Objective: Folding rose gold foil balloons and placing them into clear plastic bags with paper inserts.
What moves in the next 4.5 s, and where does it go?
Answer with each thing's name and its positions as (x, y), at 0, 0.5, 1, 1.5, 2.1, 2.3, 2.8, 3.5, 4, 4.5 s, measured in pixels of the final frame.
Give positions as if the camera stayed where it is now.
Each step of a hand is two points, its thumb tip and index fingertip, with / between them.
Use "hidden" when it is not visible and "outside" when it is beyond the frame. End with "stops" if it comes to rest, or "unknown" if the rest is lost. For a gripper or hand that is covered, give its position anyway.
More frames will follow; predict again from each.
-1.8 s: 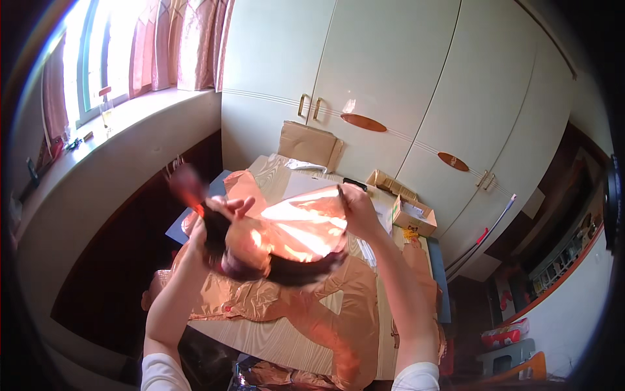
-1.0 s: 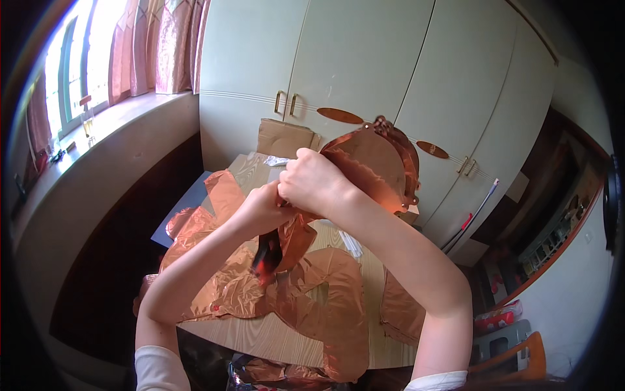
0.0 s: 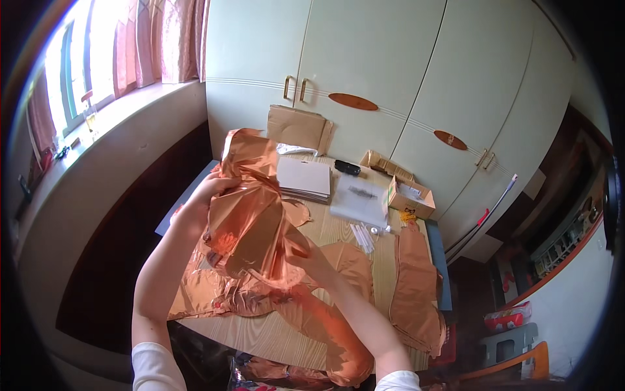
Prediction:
stack of rose gold foil balloons: (252, 215) (254, 190) (258, 206) (256, 201) (252, 205) stops
rose gold foil letter balloon: hidden hidden hidden hidden (286, 235) (288, 231) (334, 267) (309, 343) (281, 366) (212, 359)
rose gold letter A foil balloon: (314, 315) (314, 315) (314, 315) (314, 315) (314, 315) (314, 315) (314, 315) (311, 287) (273, 287) (273, 287)
narrow rose gold foil balloon: (415, 288) (415, 288) (415, 288) (415, 288) (415, 288) (415, 288) (415, 288) (415, 288) (415, 288) (419, 276)
left hand: (240, 178)/(246, 175) (229, 174)/(229, 174) (234, 197)/(233, 193) (228, 176)/(229, 174) (255, 242)/(260, 225) (252, 237)/(254, 231) (302, 271)/(300, 265) (277, 333)/(285, 328) (237, 332)/(236, 330) (175, 318)/(166, 311)
right hand: (287, 256)/(284, 237) (293, 194)/(292, 187) (296, 207)/(301, 204) (295, 194)/(297, 185) (306, 223)/(307, 223) (318, 230)/(319, 227) (372, 308)/(377, 289) (358, 306)/(360, 288) (401, 316)/(404, 304) (427, 285)/(423, 293)

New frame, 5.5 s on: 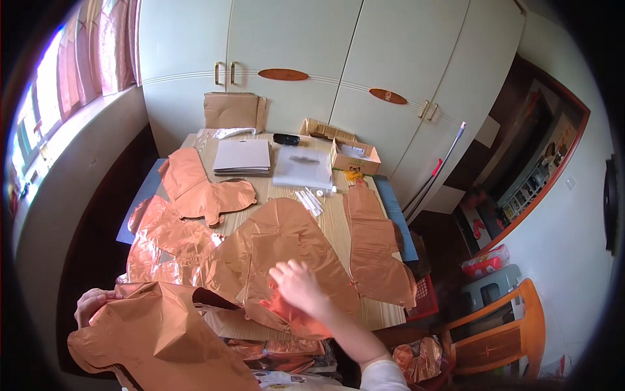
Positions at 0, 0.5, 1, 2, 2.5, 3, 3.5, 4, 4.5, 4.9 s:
rose gold foil letter balloon: (161, 337) (149, 339) (145, 329) (297, 270) (292, 272) (293, 269) (284, 276) stops
stack of rose gold foil balloons: hidden hidden hidden hidden hidden hidden (263, 355) (257, 367) (248, 336) (249, 336)
clear plastic bag: hidden hidden hidden hidden hidden hidden (261, 354) (256, 364) (253, 317) (254, 317)
left hand: (111, 293)/(107, 288) (102, 288)/(98, 283) (111, 264)/(109, 257) (273, 275)/(276, 267) (265, 308)/(272, 303) (273, 316)/(273, 304) (237, 368)/(234, 354) (204, 365)/(206, 350) (225, 339)/(223, 331) (225, 335)/(224, 329)
right hand: (279, 284)/(276, 275) (281, 246)/(280, 244) (274, 210)/(273, 196) (338, 272)/(380, 221) (326, 270)/(324, 258) (319, 263)/(318, 251) (298, 378)/(290, 368) (311, 368)/(304, 368) (313, 337)/(301, 339) (312, 343)/(303, 333)

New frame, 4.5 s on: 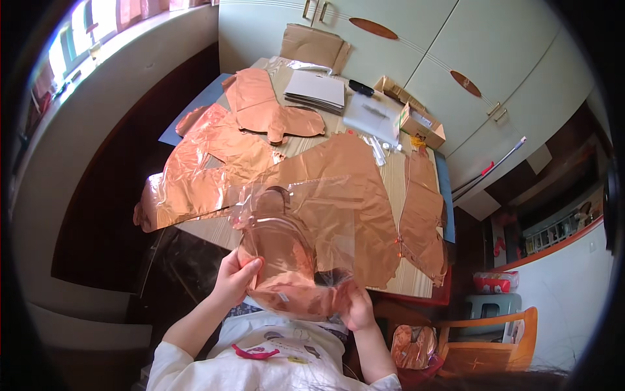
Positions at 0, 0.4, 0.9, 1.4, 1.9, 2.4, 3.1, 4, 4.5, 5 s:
rose gold letter A foil balloon: (288, 174) (288, 174) (288, 174) (288, 174) (288, 174) (288, 174) (288, 174) (271, 194) stops
stack of rose gold foil balloons: (285, 264) (287, 265) (312, 255) (271, 303) (235, 309) (233, 315) (234, 314) (250, 313) (250, 302) (255, 298)
clear plastic bag: (298, 244) (300, 244) (321, 243) (266, 293) (230, 303) (223, 310) (225, 307) (239, 307) (239, 294) (247, 287)
left hand: (258, 262)/(258, 253) (262, 257)/(262, 251) (278, 256)/(285, 245) (263, 304)/(256, 300) (269, 333)/(266, 331) (222, 205)/(222, 195) (227, 204)/(226, 199) (234, 219)/(234, 208) (264, 313)/(263, 315) (265, 318)/(263, 326)
right hand: (352, 282)/(338, 282) (350, 288)/(341, 276) (350, 297)/(337, 291) (293, 338)/(297, 334) (267, 337)/(273, 330) (259, 342)/(266, 338) (258, 339)/(265, 337) (263, 324)/(265, 328) (265, 306)/(267, 310) (269, 298)/(273, 313)

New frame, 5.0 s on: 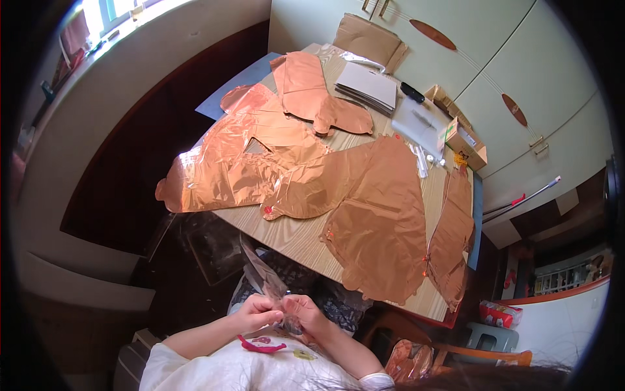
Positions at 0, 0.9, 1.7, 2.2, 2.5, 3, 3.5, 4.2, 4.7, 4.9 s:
stack of rose gold foil balloons: (273, 293) (305, 323) (281, 302) (282, 303) (283, 305) (303, 310) (297, 310) (268, 314) stops
clear plastic bag: (267, 281) (305, 318) (272, 302) (269, 302) (274, 305) (293, 310) (280, 306) (264, 305) stops
left hand: (279, 314)/(275, 321) (282, 309)/(283, 305) (234, 297)/(240, 282) (220, 319)/(230, 305) (227, 317)/(234, 306) (260, 310)/(261, 309) (246, 276)/(243, 268) (249, 279)/(246, 278) (232, 271)/(232, 266) (263, 297)/(276, 274)
right hand: (288, 295)/(288, 310) (340, 316)/(328, 309) (273, 347)/(264, 326) (267, 338)/(259, 329) (289, 330)/(281, 325) (289, 350)/(282, 336) (282, 358)/(277, 352) (296, 338)/(284, 314) (288, 348)/(282, 342) (276, 346)/(271, 342)

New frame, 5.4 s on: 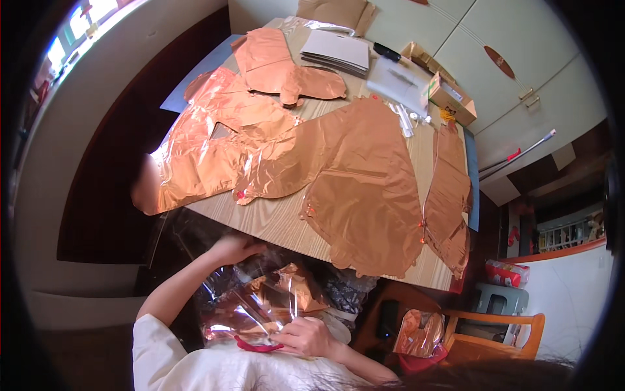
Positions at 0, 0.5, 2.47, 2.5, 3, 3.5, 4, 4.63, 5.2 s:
stack of rose gold foil balloons: (269, 303) (264, 302) (262, 287) (263, 289) (267, 290) (265, 288) (227, 300) (182, 295) (108, 309)
clear plastic bag: (254, 296) (253, 300) (257, 291) (257, 292) (261, 295) (261, 296) (226, 294) (193, 298) (191, 274)
left hand: (258, 247)/(256, 235) (227, 279)/(221, 271) (246, 270)/(240, 262) (248, 275)/(245, 266) (243, 289)/(235, 266) (251, 285)/(251, 269) (220, 302)/(224, 292) (173, 284)/(177, 275) (116, 319)/(114, 311)
right hand: (281, 346)/(273, 336) (304, 294)/(310, 276) (287, 311)/(283, 307) (287, 311)/(282, 307) (306, 284)/(314, 271) (301, 273)/(298, 270) (247, 296)/(237, 285) (198, 285)/(190, 278) (220, 220)/(218, 212)

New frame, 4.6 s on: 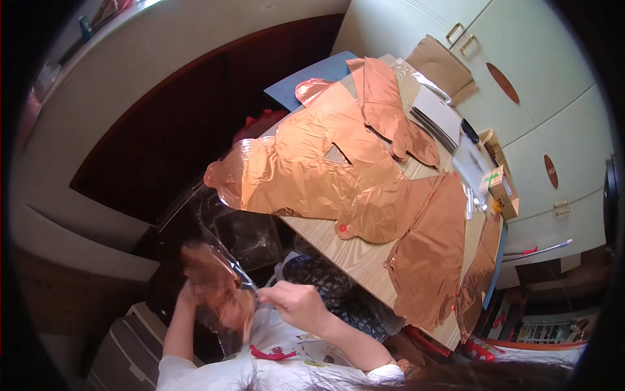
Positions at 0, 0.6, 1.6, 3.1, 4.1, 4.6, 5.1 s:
stack of rose gold foil balloons: (220, 291) (108, 261) (247, 247) (382, 279) (502, 197) (503, 220) (374, 212)
clear plastic bag: (232, 298) (226, 268) hidden hidden hidden hidden hidden
left hand: (202, 270)/(207, 262) (113, 275)/(114, 265) (216, 250)/(225, 233) (398, 237)/(399, 248) (418, 255)/(421, 251) (391, 192)/(397, 173) (173, 21)/outside
right hand: (267, 298)/(261, 290) (277, 227)/(277, 219) (298, 289)/(301, 277) (412, 296)/(408, 282) (565, 208)/(551, 221) (581, 237)/(571, 228) (478, 229)/(471, 211)

